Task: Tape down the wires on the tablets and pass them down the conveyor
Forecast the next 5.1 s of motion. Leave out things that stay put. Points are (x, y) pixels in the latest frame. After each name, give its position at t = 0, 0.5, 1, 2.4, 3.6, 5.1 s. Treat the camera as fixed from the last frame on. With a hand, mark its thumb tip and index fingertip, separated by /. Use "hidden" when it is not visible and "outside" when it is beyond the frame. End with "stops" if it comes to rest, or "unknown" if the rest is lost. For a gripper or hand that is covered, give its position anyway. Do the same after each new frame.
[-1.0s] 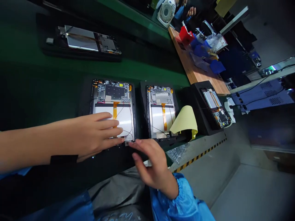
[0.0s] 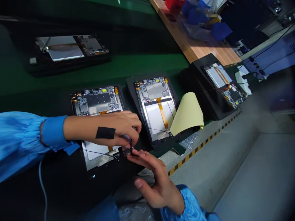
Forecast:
black tape strip: (106, 133) (113, 131) (115, 130) (108, 127) (115, 132) (110, 132)
right hand: (133, 182)/(138, 152) (145, 186)/(130, 159) (142, 169)/(130, 150) (151, 175)/(127, 150) (146, 179)/(121, 154) (147, 176)/(129, 148)

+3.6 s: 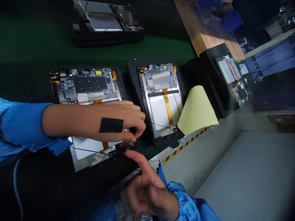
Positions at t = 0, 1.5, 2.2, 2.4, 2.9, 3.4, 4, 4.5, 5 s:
black tape strip: (112, 125) (106, 125) (110, 124) (96, 130) (39, 156) (83, 141) (102, 134) hidden hidden
left hand: (134, 136)/(130, 140) (125, 141)/(131, 140) (126, 137)/(132, 135) (113, 148)/(124, 145) (107, 132)/(122, 127) (124, 128)/(124, 134) (138, 130)/(136, 129) unknown
right hand: (151, 186)/(119, 152) (151, 179)/(127, 144) (124, 170)/(130, 140) (121, 174)/(129, 141) (131, 168)/(131, 138) (127, 165)/(127, 140) (148, 183)/(134, 163) unknown

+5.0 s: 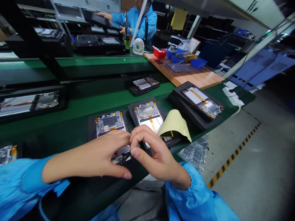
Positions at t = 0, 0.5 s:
black tape strip: (129, 146) (157, 124)
right hand: (129, 150)/(133, 154) (158, 126)/(157, 130)

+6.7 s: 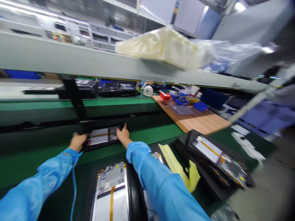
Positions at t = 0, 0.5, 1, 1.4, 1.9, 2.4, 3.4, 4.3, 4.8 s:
black tape strip: hidden hidden hidden (170, 188) (148, 203) hidden hidden hidden hidden
open tablet on black foam tray: (102, 136) (163, 122) (213, 149) stops
right hand: (112, 128)/(117, 126) (196, 126)/(200, 122) (260, 172)/(266, 166) (179, 203)/(176, 190) (154, 217)/(151, 208) (128, 209)/(131, 215) (121, 196)/(128, 197) (121, 193)/(130, 196) (120, 194)/(129, 196)

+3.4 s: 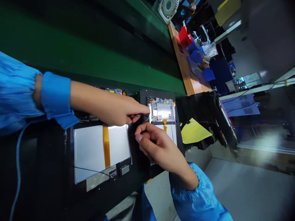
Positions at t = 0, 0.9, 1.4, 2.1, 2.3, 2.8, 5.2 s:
left hand: (125, 119)/(131, 122) (128, 119)/(131, 121) (130, 117)/(132, 119) (125, 115)/(129, 117) stops
right hand: (129, 136)/(136, 138) (130, 132)/(137, 137) (125, 132)/(134, 136) (125, 131)/(134, 134) (126, 132)/(132, 134) (128, 131)/(129, 126) unknown

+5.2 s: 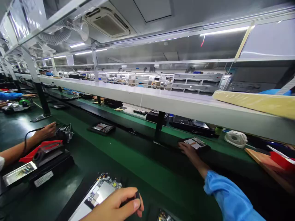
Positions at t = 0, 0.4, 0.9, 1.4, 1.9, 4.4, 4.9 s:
open tablet on black foam tray: (195, 144) (191, 157) (191, 157) (191, 157) (191, 157) hidden hidden
left hand: (144, 199)/(139, 214) outside unknown
right hand: (170, 137)/(171, 136) outside unknown

